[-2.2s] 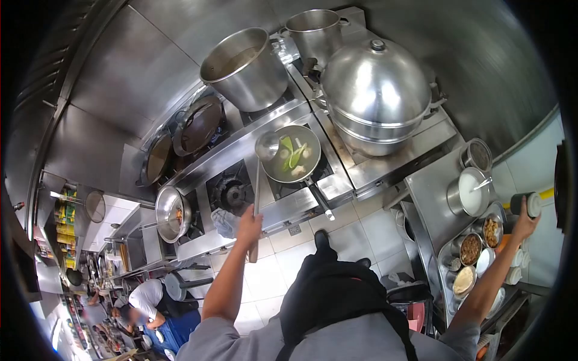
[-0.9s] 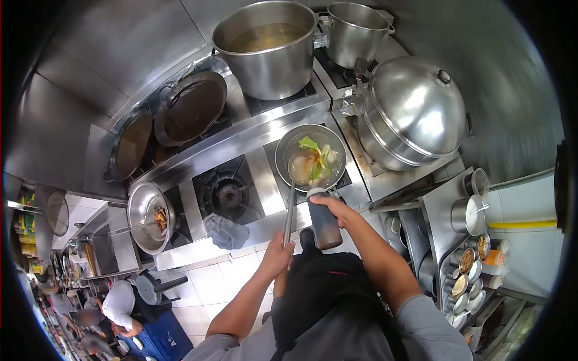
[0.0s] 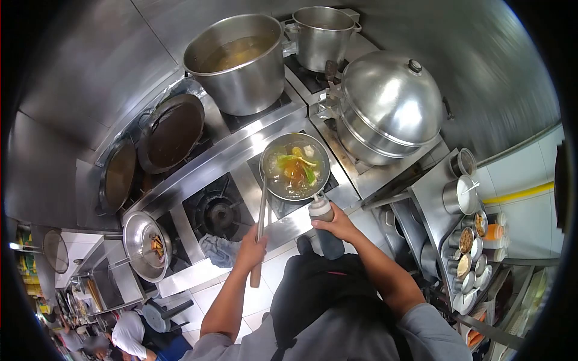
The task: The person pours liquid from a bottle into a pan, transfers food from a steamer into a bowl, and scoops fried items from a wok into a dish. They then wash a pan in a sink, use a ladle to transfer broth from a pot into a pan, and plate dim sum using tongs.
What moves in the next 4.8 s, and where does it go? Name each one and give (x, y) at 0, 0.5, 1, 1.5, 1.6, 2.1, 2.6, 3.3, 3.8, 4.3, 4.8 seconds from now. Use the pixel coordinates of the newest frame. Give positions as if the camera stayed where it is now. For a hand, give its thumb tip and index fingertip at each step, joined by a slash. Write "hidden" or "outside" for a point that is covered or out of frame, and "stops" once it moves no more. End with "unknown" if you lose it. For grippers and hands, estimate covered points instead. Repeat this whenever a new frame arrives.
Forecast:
long metal ladle with wooden handle: (263, 209) (265, 217) (268, 196) (279, 214) (276, 210) (273, 227) (276, 223) (286, 197) (264, 201) (277, 222) (266, 205)
squeeze bottle of dark sauce: (326, 227) (311, 226) (316, 225) (329, 227) (326, 225) (315, 223) (319, 226) (336, 232) (329, 225) (318, 225) (338, 220)
left hand: (266, 237)/(261, 224) (267, 243)/(262, 225) (269, 228)/(261, 210) (280, 233)/(283, 226) (278, 238)/(277, 225) (279, 251)/(272, 236) (283, 247)/(276, 231) (271, 234)/(276, 212) (254, 247)/(253, 225) (287, 249)/(277, 232) (264, 252)/(259, 232)
right hand: (313, 224)/(319, 207) (297, 206)/(297, 213) (303, 221)/(312, 202) (316, 218)/(320, 209) (311, 211)/(314, 206) (304, 201)/(302, 209) (304, 217)/(307, 206) (324, 228)/(332, 213) (316, 219)/(324, 205) (306, 205)/(303, 210) (330, 236)/(333, 201)

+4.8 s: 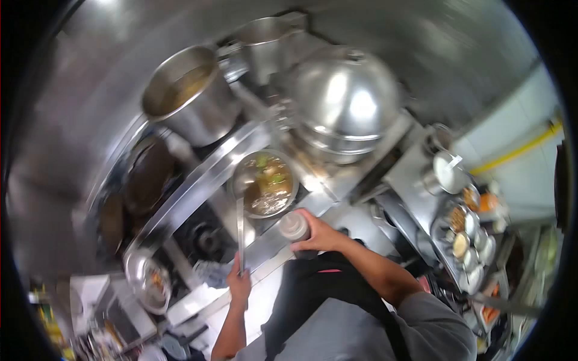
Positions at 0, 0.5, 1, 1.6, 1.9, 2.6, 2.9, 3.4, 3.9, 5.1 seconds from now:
long metal ladle with wooden handle: (241, 226) (201, 157) (245, 40) (251, 37) (226, 33) (254, 224) (242, 235) stops
squeeze bottle of dark sauce: (298, 233) (494, 158) (482, 177) (487, 172) (487, 172) hidden hidden hidden hidden hidden
left hand: (245, 270)/(236, 253) (212, 217)/(219, 197) (252, 46)/(251, 50) (256, 27)/(255, 29) (227, 21)/(228, 25) (269, 249)/(257, 238) (265, 266)/(249, 253) (258, 288)/(243, 279) outside outside
right hand: (293, 249)/(291, 214) (481, 155)/(496, 155) (477, 172)/(486, 180) (483, 171)/(495, 170) (462, 137)/(468, 132) (387, 125)/(387, 116) (368, 185)/(365, 174) (273, 276)/(269, 267) (283, 295)/(286, 288) (282, 120)/(277, 106)

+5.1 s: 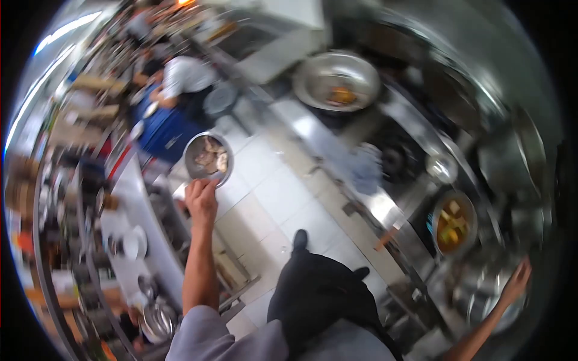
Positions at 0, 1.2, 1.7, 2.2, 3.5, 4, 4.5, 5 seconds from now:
domed steel steamer lid: (488, 293) (524, 295) (523, 293) (522, 295) (501, 287) stops
small steel bowl of meat pieces: (208, 159) (517, 288) (510, 302) (503, 289) hidden hidden hidden hidden
left hand: (213, 186)/(215, 181) (512, 281)/(512, 283) (506, 297)/(506, 299) (499, 286)/(500, 285) (246, 299)/(247, 294) (212, 264)/(213, 263) (206, 236)/(207, 235) (174, 250)/(171, 250)

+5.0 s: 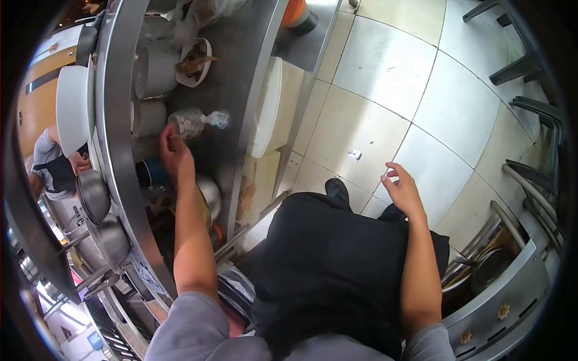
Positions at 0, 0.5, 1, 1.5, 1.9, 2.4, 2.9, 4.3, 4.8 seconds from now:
white square dish: (149, 118) (151, 114) (151, 115) (195, 115) hidden hidden hidden hidden hidden
left hand: (174, 135)/(170, 125) (147, 113)/(142, 114) (137, 116)/(135, 121) (208, 165)/(205, 157) unknown
right hand: (385, 178)/(390, 166) (395, 159)/(397, 148) (385, 170)/(388, 159) (362, 221)/(368, 183) outside unknown

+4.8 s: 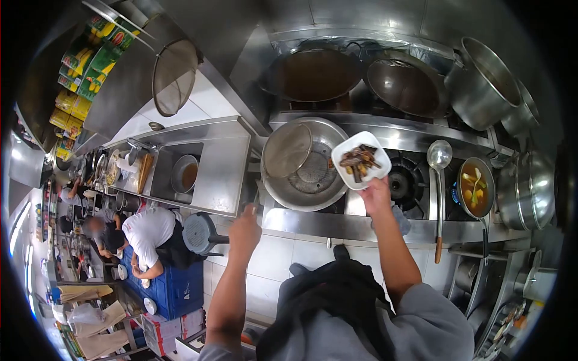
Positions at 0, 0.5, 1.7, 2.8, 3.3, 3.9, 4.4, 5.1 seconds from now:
white square dish: (361, 161) (398, 186) (351, 236) outside outside (304, 351) (305, 339) (308, 330)
mesh strainer with metal handle: (287, 151) (316, 163) (301, 172) hidden hidden hidden hidden hidden
fried eggplant pieces: (359, 162) (393, 188) (355, 232) outside outside (329, 340) (327, 322) (328, 308)
left hand: (254, 218)/(251, 206) (288, 230)/(285, 218) (269, 232)/(264, 226) outside outside (310, 356)/(310, 354) outside outside
right hand: (369, 182)/(375, 160) (404, 206)/(410, 187) (373, 244)/(359, 224) (335, 310)/(334, 306) (333, 310)/(332, 308) (304, 348)/(293, 345) (308, 335)/(299, 331) (309, 327)/(302, 322)

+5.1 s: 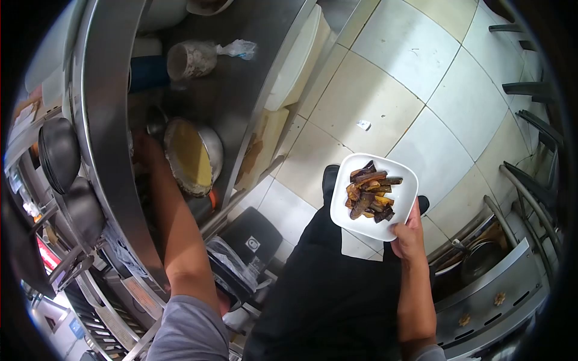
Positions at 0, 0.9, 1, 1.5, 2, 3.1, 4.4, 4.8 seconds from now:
white square dish: (374, 197) (366, 203) (367, 203) (370, 201) (367, 198) (372, 195) (144, 129) (166, 115)
fried eggplant pieces: (372, 192) (364, 199) (365, 199) (369, 197) (364, 194) (369, 190) (149, 128) hidden
small dark metal bowl: (149, 122) (154, 110) (153, 110) (148, 109) (150, 107) hidden hidden hidden
left hand: (142, 128)/(140, 129) (151, 130)/(148, 127) (150, 130)/(147, 125) (154, 127)/(149, 123) (155, 123)/(153, 118) (306, 45)/(312, 45) (141, 139)/(134, 140) (136, 134)/(128, 132)
right hand: (392, 229)/(400, 182) (385, 234)/(390, 187) (386, 234)/(391, 188) (389, 231)/(393, 186) (387, 229)/(391, 181) (393, 235)/(400, 178) (351, 236)/(350, 219) (355, 237)/(354, 220)

